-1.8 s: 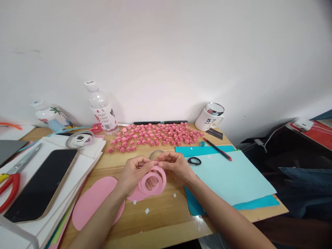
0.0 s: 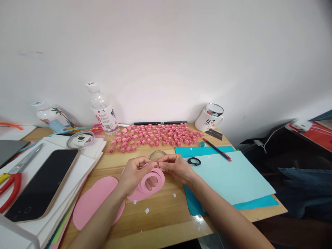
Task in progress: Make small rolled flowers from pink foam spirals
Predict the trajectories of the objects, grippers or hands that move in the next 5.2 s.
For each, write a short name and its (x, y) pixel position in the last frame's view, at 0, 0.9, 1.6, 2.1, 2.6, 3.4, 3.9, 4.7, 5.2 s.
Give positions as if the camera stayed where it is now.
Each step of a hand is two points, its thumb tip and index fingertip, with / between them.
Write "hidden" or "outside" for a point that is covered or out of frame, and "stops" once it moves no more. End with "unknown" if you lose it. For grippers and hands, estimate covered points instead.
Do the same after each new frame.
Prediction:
left hand: (157, 162)/(155, 169) (157, 163)/(156, 169) (156, 163)/(155, 168) (158, 162)/(157, 168) (158, 164)/(157, 168) (156, 163)/(156, 166) (156, 163)/(157, 166) (75, 160)/(54, 151) unknown

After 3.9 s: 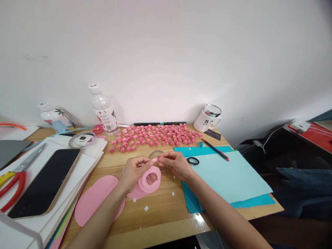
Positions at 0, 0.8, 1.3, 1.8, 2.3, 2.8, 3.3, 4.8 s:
pink foam spiral strip: (150, 177) (152, 174) (152, 175) (152, 175) (153, 175) (152, 175) (154, 174) (161, 175)
left hand: (155, 162)/(156, 165) (77, 159)/(57, 150) unknown

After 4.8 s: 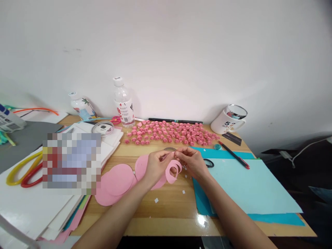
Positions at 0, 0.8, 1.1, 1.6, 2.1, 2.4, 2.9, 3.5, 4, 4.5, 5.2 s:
pink foam spiral strip: (173, 169) (173, 166) (172, 163) (174, 162) (174, 162) (174, 166) (175, 170) (174, 164) (176, 170) (175, 164) (174, 162)

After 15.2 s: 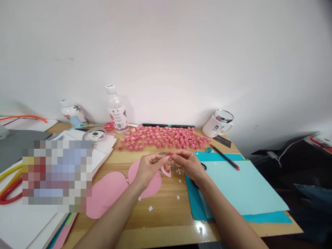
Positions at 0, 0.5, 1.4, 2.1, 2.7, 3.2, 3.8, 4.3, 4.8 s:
pink foam spiral strip: (167, 166) (169, 161) (166, 167) (171, 165) (170, 162) (171, 164) (172, 165) (173, 169) (166, 159)
left hand: (168, 158)/(169, 163) (169, 158)/(169, 162) (168, 157)/(170, 160) (170, 162)/(171, 160) (170, 161)/(172, 161) (170, 162)/(171, 161) (170, 164)/(171, 162) (171, 162)/(170, 166) (164, 155)/(162, 157)
right hand: (173, 157)/(171, 155) (173, 157)/(173, 156) (172, 157)/(171, 154) (172, 158)/(173, 156) (173, 157)/(172, 153) (173, 158)/(172, 154) (172, 161)/(171, 157) (169, 169)/(172, 162) (175, 158)/(166, 157)

